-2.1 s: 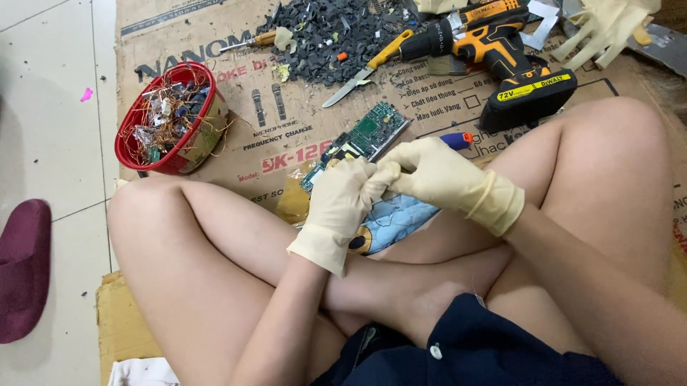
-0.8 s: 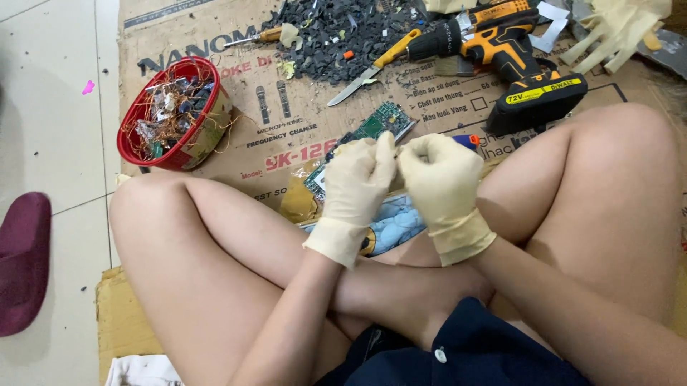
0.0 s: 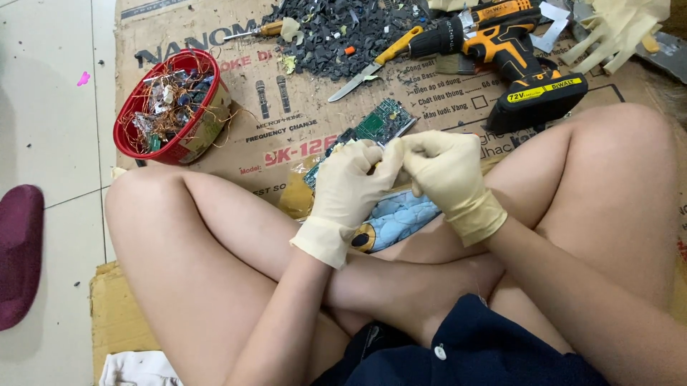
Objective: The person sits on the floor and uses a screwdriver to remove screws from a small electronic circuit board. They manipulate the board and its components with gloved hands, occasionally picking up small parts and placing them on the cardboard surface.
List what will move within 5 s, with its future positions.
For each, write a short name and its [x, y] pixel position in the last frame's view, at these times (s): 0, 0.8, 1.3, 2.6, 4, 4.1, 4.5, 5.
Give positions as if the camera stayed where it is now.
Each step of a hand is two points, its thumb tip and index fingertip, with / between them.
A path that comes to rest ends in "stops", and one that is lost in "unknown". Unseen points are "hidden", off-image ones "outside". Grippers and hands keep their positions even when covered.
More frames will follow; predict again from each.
thin copper wire strand: hidden hidden hidden hidden hidden [402, 186] [418, 193] [368, 170]
left hand: [399, 148]/[387, 178] [411, 152]/[386, 185] [403, 156]/[381, 190] [389, 156]/[386, 198] [408, 181]/[405, 179] [401, 172]/[405, 172] [360, 149]/[372, 142] [340, 130]/[357, 124]
right hand: [401, 147]/[394, 151] [408, 155]/[397, 156] [410, 137]/[410, 113] [399, 154]/[374, 140] [412, 129]/[413, 125] [422, 123]/[423, 124] [581, 74]/[552, 74] [418, 103]/[421, 81]

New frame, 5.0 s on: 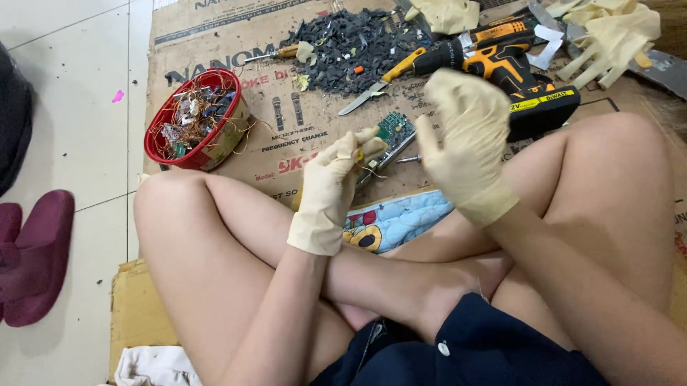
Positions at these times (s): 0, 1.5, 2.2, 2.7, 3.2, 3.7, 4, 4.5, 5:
small yellow ring core: [359, 155] [402, 174] [388, 162] [378, 152] [418, 163] [385, 149] [378, 150] [392, 172] [394, 158]
thin copper wire strand: [374, 174] [356, 181] [374, 174] [389, 169] hidden hidden hidden hidden hidden
left hand: [348, 136]/[364, 131] [415, 187]/[403, 189] [393, 157]/[392, 146] [389, 154]/[382, 141] [431, 162]/[426, 149] [403, 153]/[390, 133] [389, 156]/[389, 138] [405, 184]/[396, 176] [401, 169]/[393, 148]
right hand: [419, 111]/[421, 91] [430, 176]/[430, 184] [389, 175]/[392, 172] [392, 177]/[393, 187] [409, 176]/[406, 190] [400, 139]/[400, 123] [499, 88]/[482, 81] [389, 165]/[388, 168] [412, 153]/[406, 145]

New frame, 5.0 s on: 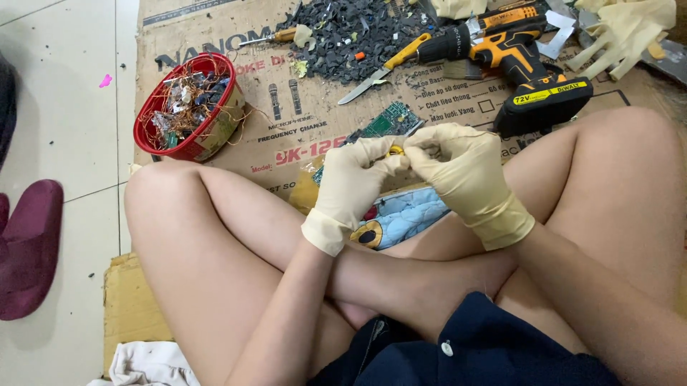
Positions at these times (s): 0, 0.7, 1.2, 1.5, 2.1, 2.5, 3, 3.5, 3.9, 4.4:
small yellow ring core: [396, 150] [402, 150] [405, 162] [407, 168] hidden hidden hidden hidden hidden [343, 133]
thin copper wire strand: hidden hidden hidden hidden hidden [434, 119] hidden hidden hidden [381, 145]
left hand: [402, 162]/[395, 139] [419, 156]/[412, 148] [409, 192]/[405, 180] [418, 184]/[414, 163] [404, 188]/[399, 179] [402, 173]/[403, 167] [382, 183]/[378, 181] [396, 181]/[391, 180] [358, 169]/[356, 162] [341, 134]/[348, 125]
right hand: [415, 144]/[409, 136] [415, 156]/[412, 150] [404, 181]/[410, 176] [412, 162]/[413, 159] [413, 163]/[400, 160] [428, 136]/[437, 113] [486, 81]/[474, 78] [394, 141]/[383, 119] [612, 11]/[588, 26] [426, 154]/[434, 149]

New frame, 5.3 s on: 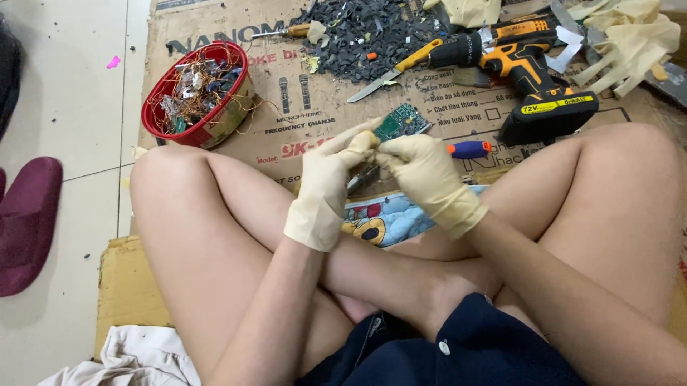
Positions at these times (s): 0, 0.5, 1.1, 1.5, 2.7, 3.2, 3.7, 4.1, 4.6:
small yellow ring core: [379, 135] [391, 139] [383, 131] [388, 129] [376, 136] [379, 138] [379, 129] [397, 136] [423, 146]
left hand: [367, 133]/[365, 122] [399, 143]/[392, 122] [389, 136]/[389, 120] [392, 126]/[386, 111] [386, 136]/[379, 126] [391, 136]/[377, 126] [388, 136]/[385, 117] [401, 165]/[396, 167] [438, 159]/[434, 133]
right hand: [375, 154]/[370, 154] [402, 147]/[401, 145] [390, 164]/[390, 150] [383, 173]/[387, 158] [390, 155]/[406, 173] [395, 147]/[402, 169] [387, 146]/[385, 151] [403, 149]/[424, 159] [444, 143]/[433, 141]

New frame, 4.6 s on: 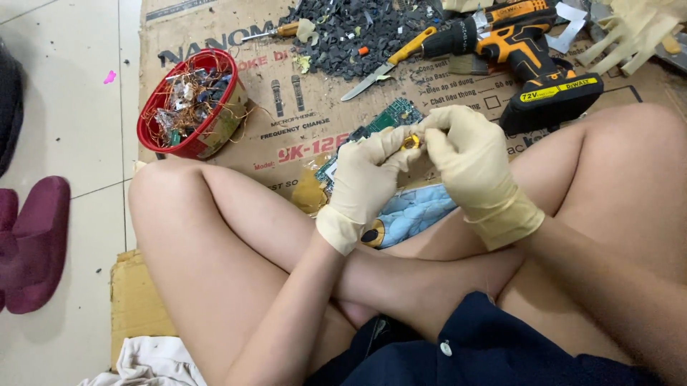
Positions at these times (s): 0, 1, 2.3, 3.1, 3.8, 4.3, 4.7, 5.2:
small yellow ring core: [411, 142] [400, 168] hidden hidden hidden hidden hidden hidden
left hand: [427, 154]/[421, 127] [404, 179]/[397, 173] [412, 180]/[394, 186] [413, 147]/[402, 173] [417, 160]/[401, 166] [412, 172]/[391, 175] [410, 166]/[392, 177] [395, 167]/[386, 166]
right hand: [432, 137]/[421, 136] [411, 161]/[410, 167] [412, 172]/[429, 186] [437, 138]/[443, 147] [446, 122]/[435, 127] [423, 147]/[400, 128] [445, 116]/[432, 122] [460, 115]/[442, 75]

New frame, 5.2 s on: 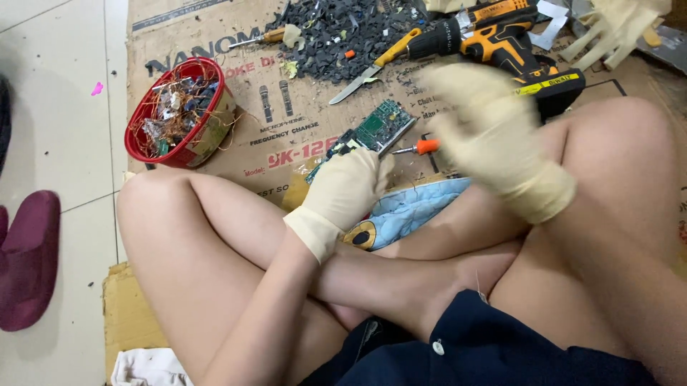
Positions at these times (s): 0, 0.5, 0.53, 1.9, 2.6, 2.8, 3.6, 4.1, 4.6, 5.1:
small yellow ring core: hidden hidden hidden hidden hidden hidden [450, 129] [450, 120] [434, 129] [408, 151]
thin copper wire strand: hidden hidden hidden hidden hidden [403, 157] [418, 140] [402, 132] [389, 140] [378, 152]
left hand: [384, 169]/[376, 167] [392, 190]/[375, 190] [395, 191]/[376, 191] [404, 160]/[384, 163] [384, 177]/[388, 160] [396, 174]/[380, 153] [383, 164]/[381, 144] [345, 159]/[356, 153] [351, 152]/[359, 150] [368, 163]/[367, 168]
right hand: [445, 116]/[424, 76] [424, 163]/[390, 138] [416, 168]/[385, 142] [426, 111]/[419, 112] [417, 153]/[407, 153] [433, 162]/[422, 167] [442, 141]/[431, 145] [444, 140]/[440, 127] [423, 146]/[429, 131] [402, 158]/[380, 125]

